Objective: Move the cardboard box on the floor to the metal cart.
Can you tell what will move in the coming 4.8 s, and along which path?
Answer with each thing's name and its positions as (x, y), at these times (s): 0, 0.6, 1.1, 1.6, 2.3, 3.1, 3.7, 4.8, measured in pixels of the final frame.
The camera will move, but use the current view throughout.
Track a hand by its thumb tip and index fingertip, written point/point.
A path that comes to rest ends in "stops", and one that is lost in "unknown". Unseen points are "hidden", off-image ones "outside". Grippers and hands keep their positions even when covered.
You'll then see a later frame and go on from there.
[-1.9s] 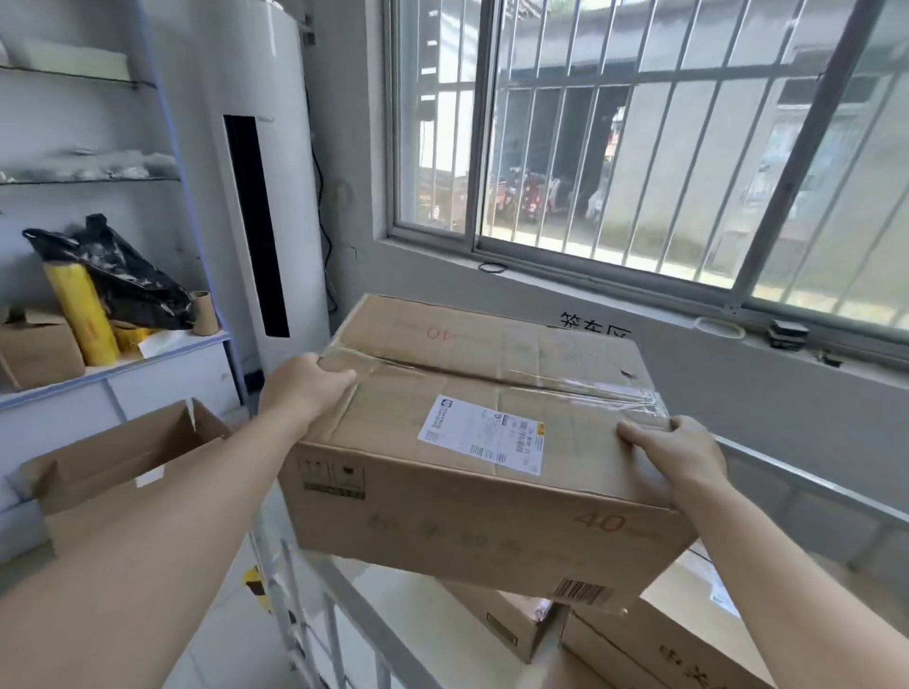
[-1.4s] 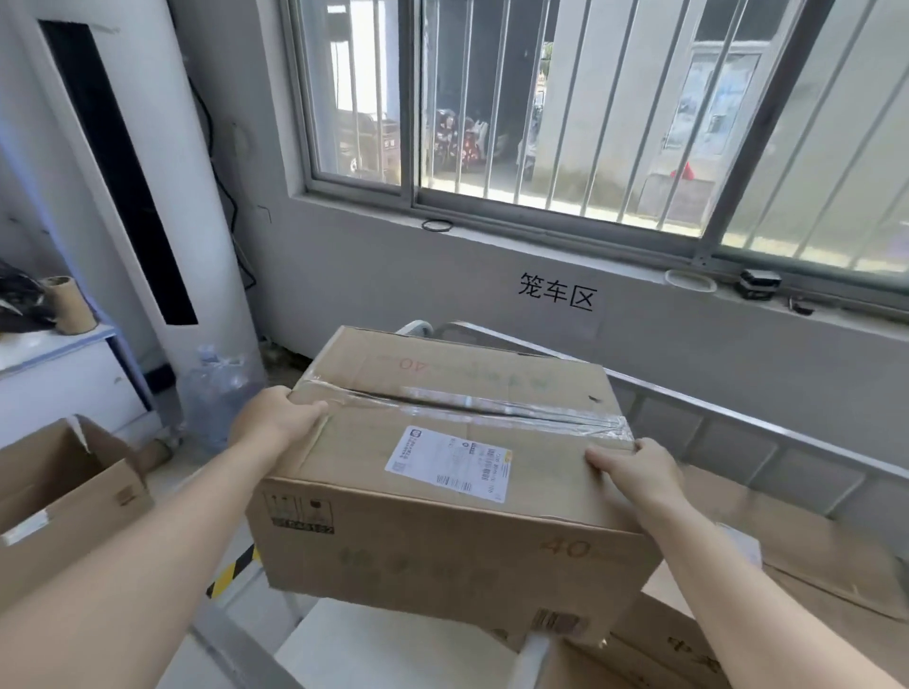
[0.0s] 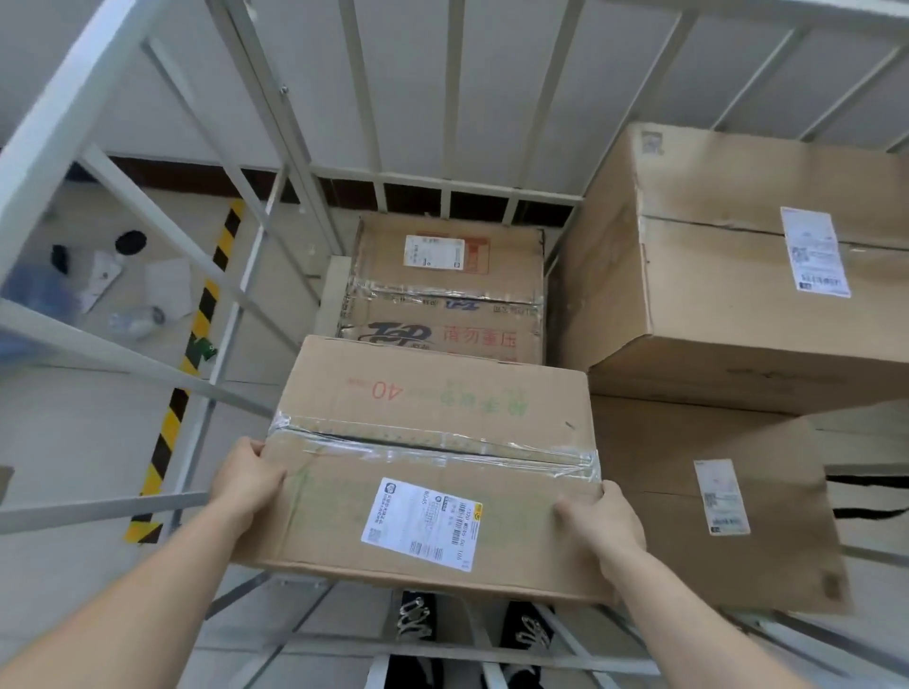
cardboard box with red 40 and green print: (426, 469) (434, 474) (435, 477) (637, 557) stops
left hand: (277, 466)/(266, 457) (316, 490)/(299, 476) (346, 505)/(306, 483) (407, 471)/(395, 441) outside outside outside outside
right hand: (563, 498)/(585, 493) (537, 516)/(565, 496) (528, 525)/(565, 497) (591, 537)/(620, 512) outside unknown

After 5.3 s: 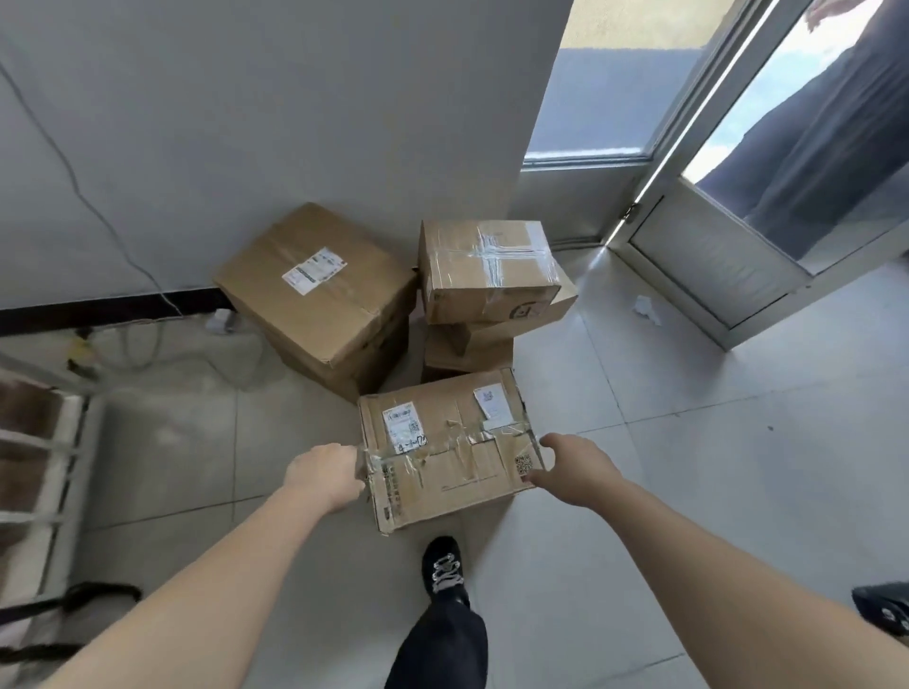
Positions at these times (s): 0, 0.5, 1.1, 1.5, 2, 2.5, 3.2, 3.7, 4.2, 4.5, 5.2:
worn SF Express box with two labels: (447, 448) (447, 448) (451, 447) (436, 452) (340, 525) outside hidden hidden hidden hidden hidden
left hand: (364, 476)/(352, 457) (391, 467)/(375, 458) (381, 483)/(363, 481) (353, 503)/(341, 503) outside unknown
right hand: (527, 469)/(541, 437) (527, 432)/(533, 415) (517, 443)/(525, 441) (508, 424)/(520, 420) (421, 417)/(436, 398) outside unknown

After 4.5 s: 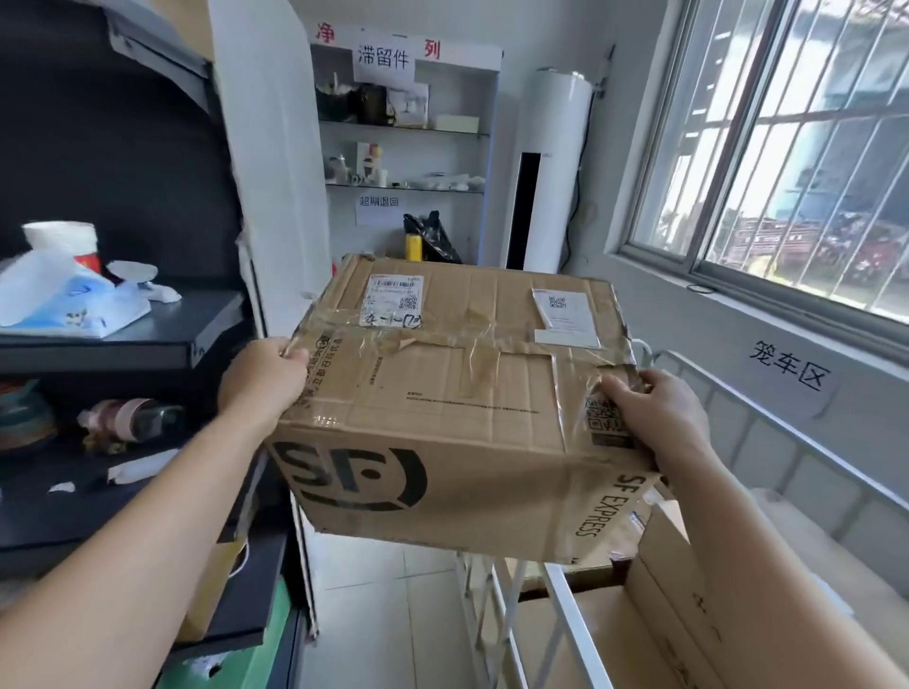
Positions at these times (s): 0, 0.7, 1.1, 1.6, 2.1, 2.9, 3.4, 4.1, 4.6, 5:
worn SF Express box with two labels: (462, 401) (539, 311) (578, 309) (613, 330) (638, 365) (642, 399) (641, 390) (633, 343) stops
left hand: (298, 343)/(306, 359) (453, 269)/(454, 277) (518, 278)/(520, 282) (570, 316)/(572, 319) (604, 371)/(606, 370) (602, 410)/(606, 406) (605, 412)/(612, 401) (656, 423)/(667, 421) (761, 448)/(777, 448) (899, 549)/outside
right hand: (601, 371)/(626, 377) (630, 316)/(644, 324) (663, 329)/(676, 340) (682, 367)/(687, 379) (665, 422)/(688, 439) (659, 473)/(688, 492) (654, 464)/(686, 470) (682, 477)/(704, 493) (781, 525)/(834, 558) outside

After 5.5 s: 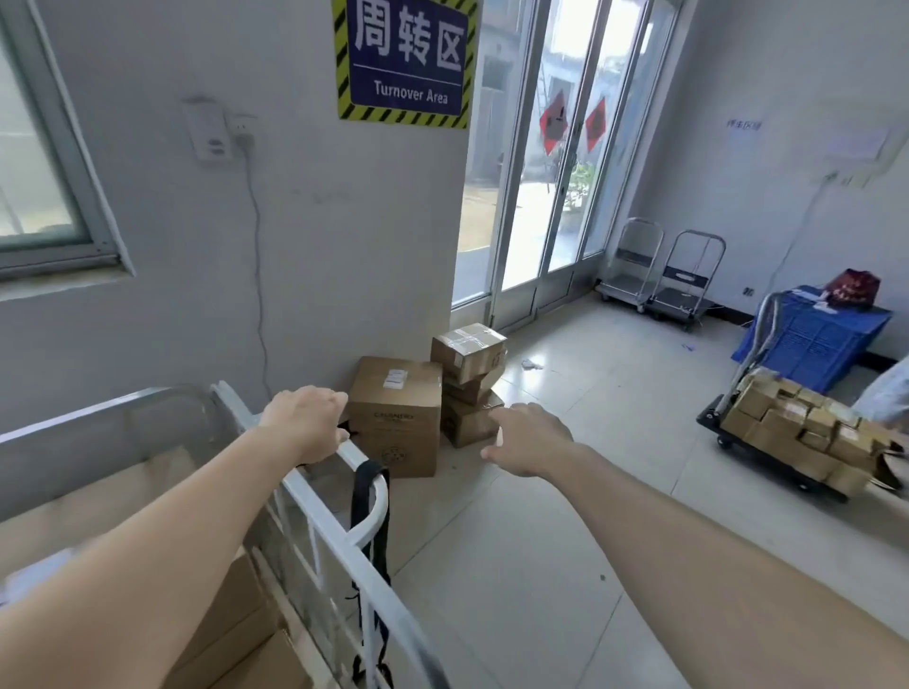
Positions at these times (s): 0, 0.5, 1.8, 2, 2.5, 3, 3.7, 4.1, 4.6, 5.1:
CHANDO cardboard box: (395, 393) (395, 393) (395, 393) (395, 393) (395, 393) (400, 391) (390, 369) (374, 351) (372, 307) (387, 285)
left hand: (347, 424)/(337, 400) (426, 374)/(416, 358) (403, 344)/(394, 344) (394, 347)/(385, 347) (379, 366)/(371, 369) (363, 394)/(344, 392) (358, 373)/(343, 382) (347, 362)/(329, 374) (352, 317)/(329, 328) (400, 304)/(374, 322)
right hand: (483, 445)/(495, 424) (523, 382)/(528, 368) (467, 337)/(468, 334) (456, 342)/(457, 340) (442, 361)/(444, 363) (430, 388)/(437, 392) (421, 350)/(429, 351) (401, 325)/(406, 323) (399, 276)/(397, 275) (400, 249)/(385, 247)

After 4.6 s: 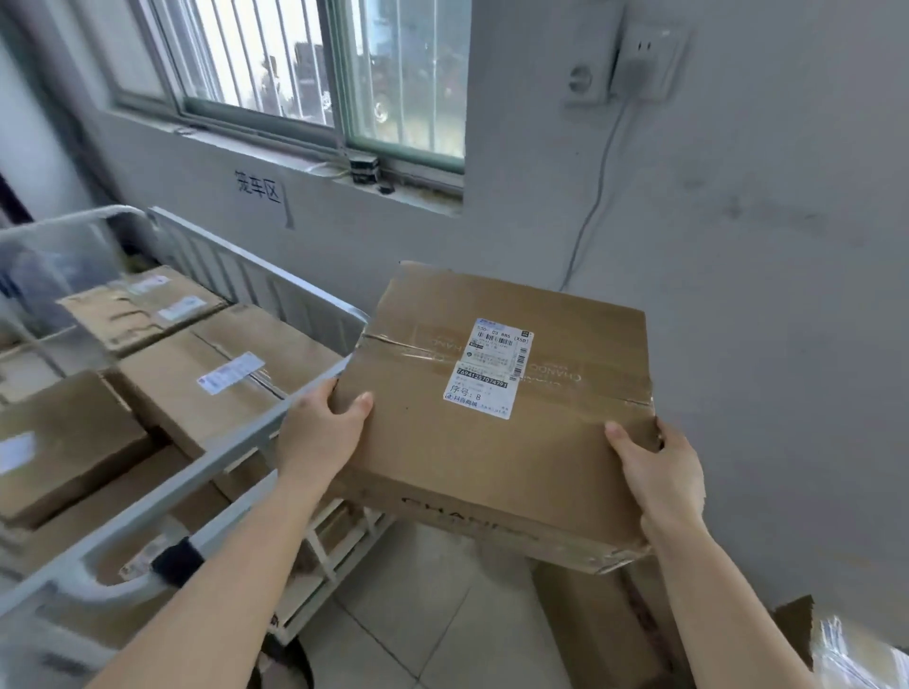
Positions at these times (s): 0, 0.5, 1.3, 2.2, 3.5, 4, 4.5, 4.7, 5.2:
CHANDO cardboard box: (497, 412) (242, 386) outside outside outside outside outside (9, 376) outside
left hand: (368, 388)/(341, 373) outside outside outside outside outside outside outside outside
right hand: (613, 415)/(652, 412) (427, 344)/(468, 324) outside outside outside/(2, 336) outside (7, 414)/(43, 411) (15, 422)/(51, 418) (2, 415)/(46, 414)

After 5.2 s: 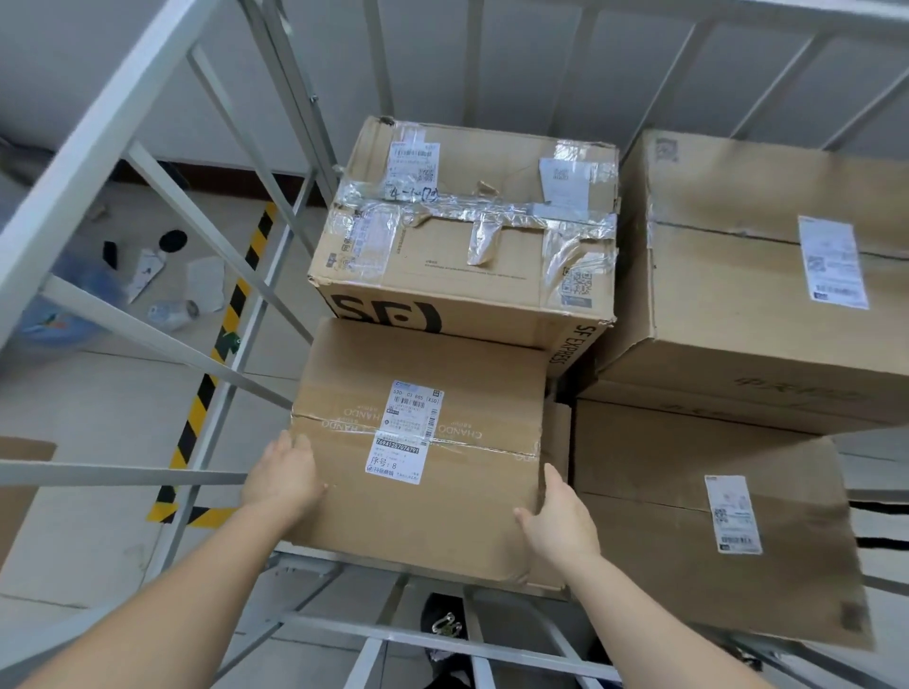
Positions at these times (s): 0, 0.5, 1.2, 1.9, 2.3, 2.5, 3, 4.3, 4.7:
CHANDO cardboard box: (415, 448) (450, 484) hidden hidden hidden hidden hidden hidden hidden
left hand: (326, 479)/(302, 441) (525, 454)/(515, 406) outside unknown
right hand: (518, 504)/(549, 462) (739, 556)/(750, 501) outside unknown

